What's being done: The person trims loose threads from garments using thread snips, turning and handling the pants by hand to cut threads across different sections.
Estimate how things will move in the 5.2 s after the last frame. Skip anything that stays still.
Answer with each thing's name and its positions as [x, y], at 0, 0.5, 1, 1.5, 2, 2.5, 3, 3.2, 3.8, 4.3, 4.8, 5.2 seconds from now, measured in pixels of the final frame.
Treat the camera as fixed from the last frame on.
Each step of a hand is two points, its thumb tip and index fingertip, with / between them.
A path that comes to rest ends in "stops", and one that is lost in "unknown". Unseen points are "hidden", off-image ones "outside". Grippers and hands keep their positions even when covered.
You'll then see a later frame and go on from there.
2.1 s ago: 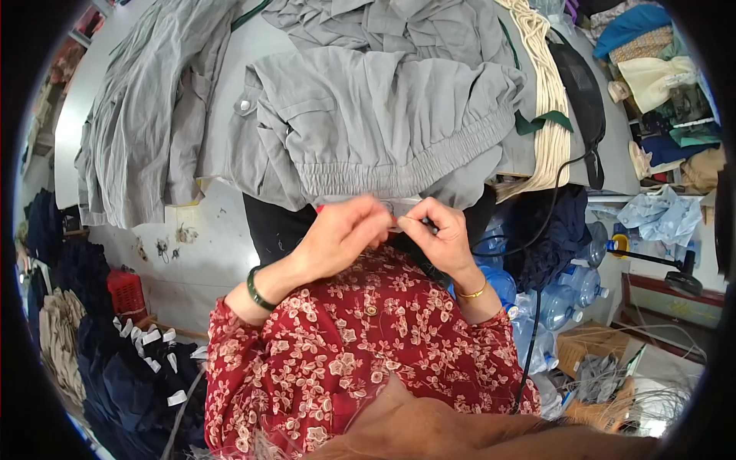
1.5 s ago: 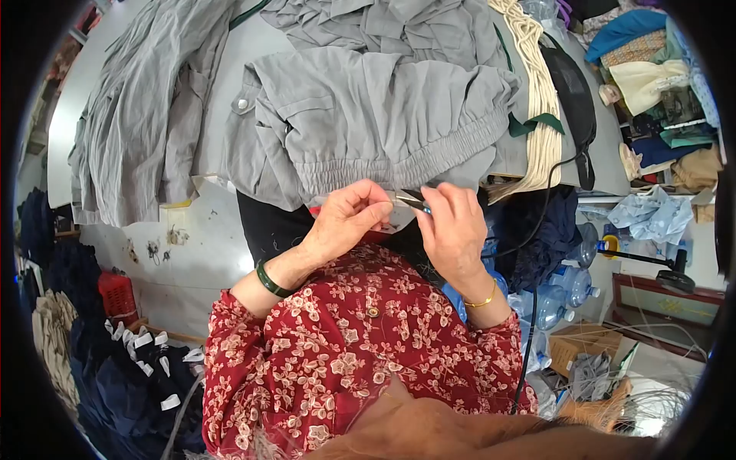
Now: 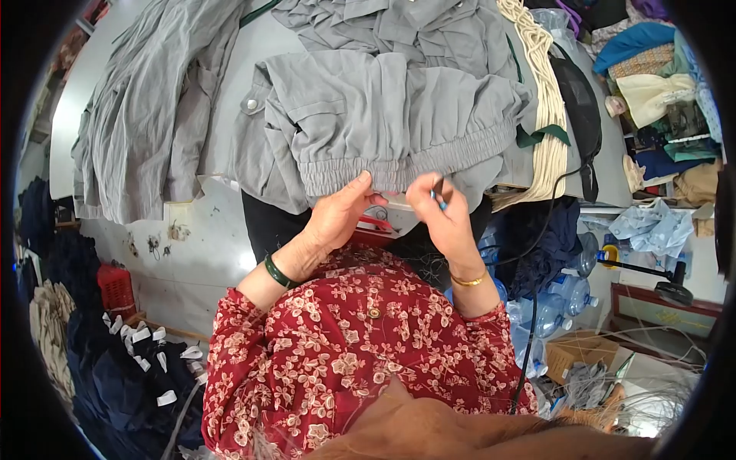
blue-handled thread snips: [438, 193] [424, 188] [417, 188] [466, 199] [564, 214] [426, 202] [415, 224] [422, 196] [434, 217] [427, 198] [386, 249] [375, 149]
left hand: [364, 174]/[385, 181] [360, 176]/[378, 182] [356, 173]/[384, 175] [355, 172]/[375, 187] [354, 174]/[376, 189] [387, 224]/[391, 237] [393, 194]/[392, 204] [387, 205]/[389, 209] [376, 245]/[371, 227] [358, 171]/[363, 163] [344, 116]/[343, 116] [346, 130]/[351, 130]
right hand: [407, 199]/[413, 200] [405, 183]/[412, 170] [409, 193]/[420, 172] [429, 201]/[445, 186] [539, 187]/[547, 184] [402, 200]/[409, 194] [409, 220]/[407, 208] [416, 202]/[429, 182] [400, 220]/[421, 192] [402, 187]/[409, 191] [377, 246]/[367, 237] [379, 142]/[368, 125]

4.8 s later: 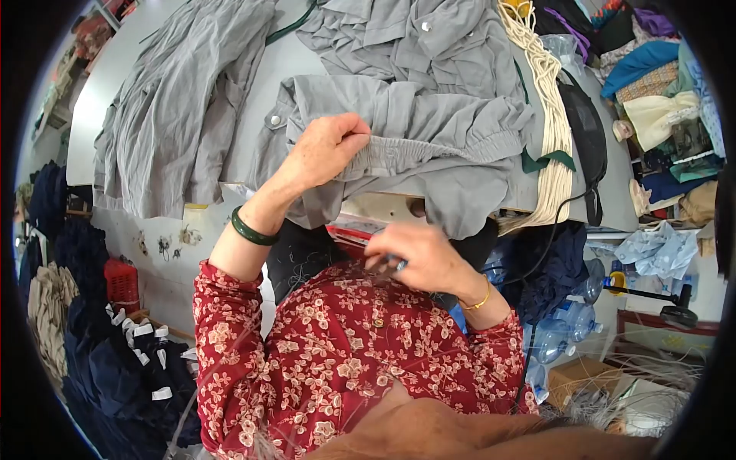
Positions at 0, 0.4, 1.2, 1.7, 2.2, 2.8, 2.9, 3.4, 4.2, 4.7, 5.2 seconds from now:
gray pants with elastic waistband: [391, 144] [388, 139] [383, 137] [379, 134] [376, 134] [367, 136] [367, 136] [369, 136] [377, 137] stops
blue-handled thread snips: [394, 263] [390, 171] [406, 165] [412, 155] [410, 145] [388, 158] [384, 156] [387, 154] [411, 153] [391, 156] [400, 149]
left hand: [362, 139]/[361, 139] [363, 151]/[368, 152] [354, 148]/[359, 146] [381, 174]/[390, 153] [362, 171]/[365, 160] [366, 176]/[365, 171] [368, 178]/[367, 172] [379, 201]/[375, 196] [366, 156]/[361, 156] [369, 167]/[366, 167] [352, 163]/[362, 151]
right hand: [386, 260]/[378, 251] [393, 164]/[384, 149] [380, 168]/[392, 166] [387, 158]/[392, 167] [394, 158]/[415, 128] [401, 169]/[398, 152] [401, 169]/[397, 153] [396, 163]/[399, 153] [404, 165]/[415, 148] [400, 165]/[403, 154] [398, 159]/[406, 142]

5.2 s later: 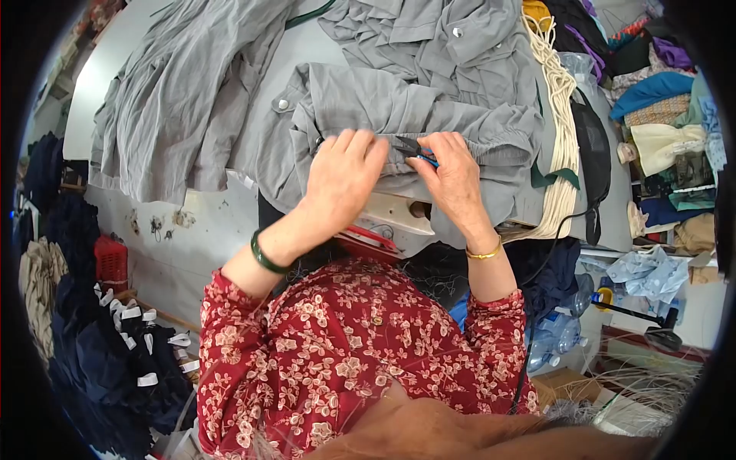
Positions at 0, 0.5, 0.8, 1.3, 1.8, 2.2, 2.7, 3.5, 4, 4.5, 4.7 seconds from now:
blue-handled thread snips: [417, 152] [421, 153] [427, 154] [405, 147] [409, 144] [392, 136] [395, 157] [435, 152] [443, 149] [429, 159] [433, 151]
left hand: [369, 162]/[380, 151] [372, 141]/[369, 145] [363, 120]/[368, 128] [365, 122]/[369, 128] [367, 122]/[372, 127] [368, 125]/[372, 131] [368, 124]/[372, 129] [393, 204]/[392, 195] [386, 257]/[384, 255] [408, 185]/[414, 202] [396, 251]/[390, 250]
right hand: [414, 162]/[425, 146] [413, 162]/[426, 147] [415, 163]/[428, 147] [402, 158]/[413, 145] [410, 155]/[419, 143] [404, 153]/[405, 143] [402, 166]/[405, 151] [419, 167]/[426, 149] [422, 163]/[434, 149] [410, 168]/[422, 153] [413, 162]/[426, 151]

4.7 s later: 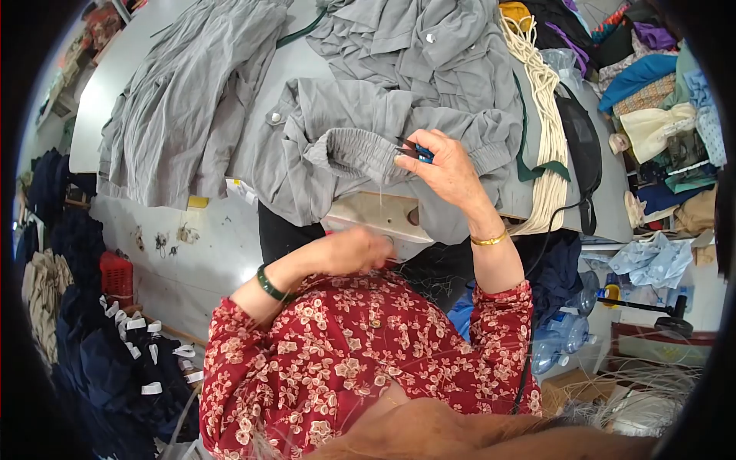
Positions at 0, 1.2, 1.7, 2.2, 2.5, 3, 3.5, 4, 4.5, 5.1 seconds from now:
gray pants with elastic waistband: [382, 149] [382, 151] [385, 150] [395, 149] [387, 125] [370, 139] [357, 131] [361, 136] [356, 141] [352, 140]
blue-handled thread snips: [416, 151] [391, 203] [400, 211] [497, 119] [522, 80] [439, 103] [367, 94] [382, 116] [371, 167] [348, 153]
left hand: [388, 249]/[383, 249] [372, 203]/[368, 201] [370, 226]/[352, 222] [308, 124]/[309, 113] [274, 37]/[284, 41] [365, 180]/[372, 158] [332, 106]/[325, 99] [352, 147]/[349, 148] [331, 153]/[338, 154] [336, 160]/[334, 164]
right hand: [397, 162]/[410, 151] [394, 193]/[387, 221] [399, 217]/[395, 221] [484, 125]/[495, 115] [497, 73]/[495, 82] [420, 103]/[430, 90] [346, 101]/[362, 75] [368, 122]/[377, 109] [366, 144]/[354, 177] [347, 142]/[348, 172]

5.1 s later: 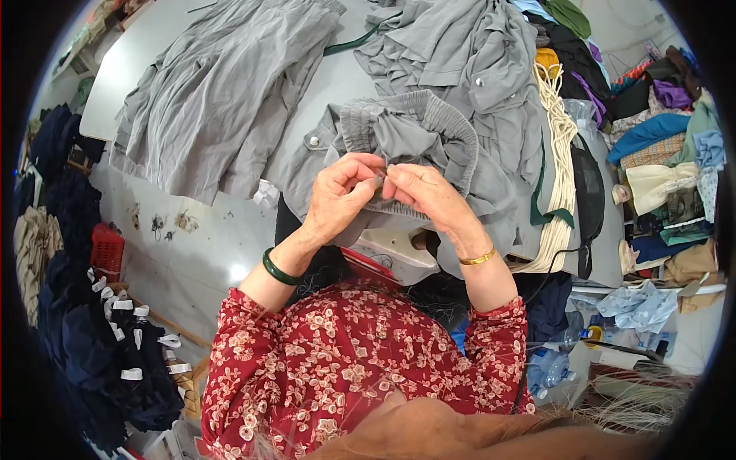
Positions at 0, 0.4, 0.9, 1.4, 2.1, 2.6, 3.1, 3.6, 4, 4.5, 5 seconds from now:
blue-handled thread snips: [391, 179] [420, 169] [400, 203] [406, 203] [405, 196] [422, 138] [453, 143] [509, 110] [443, 137] [361, 214] [367, 213]
left hand: [376, 183]/[373, 186] [419, 264]/[404, 255] [388, 168]/[393, 179] [377, 175]/[377, 179] [381, 186]/[379, 191] [390, 185]/[384, 168] [366, 162]/[368, 159] [375, 187]/[370, 194] [340, 180]/[341, 185] [332, 192]/[332, 194] [336, 200]/[334, 201]
right hand: [393, 169]/[385, 196] [397, 174]/[410, 159] [395, 197]/[397, 190] [412, 183]/[391, 205] [408, 179]/[397, 199] [404, 143]/[409, 140] [438, 144]/[436, 141] [479, 106]/[475, 106] [425, 124]/[431, 122] [363, 194]/[348, 220] [368, 195]/[357, 219]

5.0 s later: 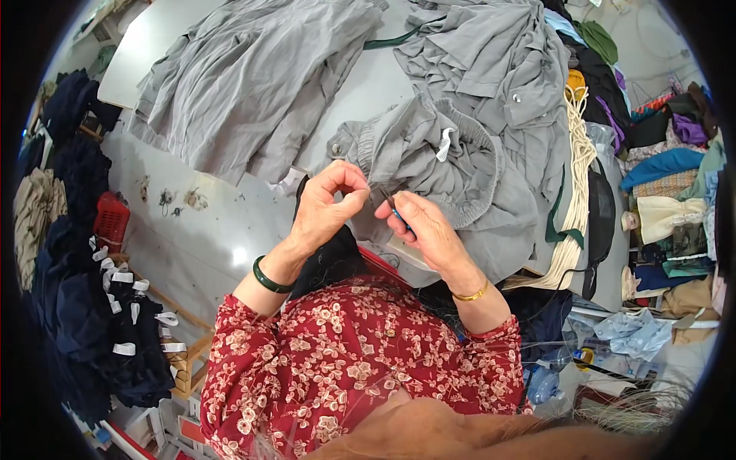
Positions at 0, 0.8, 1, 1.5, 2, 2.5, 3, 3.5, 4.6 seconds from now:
blue-handled thread snips: [396, 212] [396, 207] [431, 211] [420, 168] [402, 218] [404, 211] [392, 200] [503, 223] [490, 201]
left hand: [364, 195]/[362, 195] [362, 203]/[360, 202] [371, 228]/[370, 226] [384, 186]/[387, 195] [379, 163]/[380, 172] [375, 181]/[372, 187] [373, 193]/[372, 195] [359, 209]/[352, 213] [416, 246]/[429, 235]
right hand: [400, 193]/[383, 216] [396, 190]/[384, 212] [426, 193]/[410, 201] [395, 171]/[400, 177] [382, 220]/[390, 211] [412, 192]/[386, 214] [396, 193]/[381, 213] [475, 218]/[476, 210] [473, 192]/[475, 194]

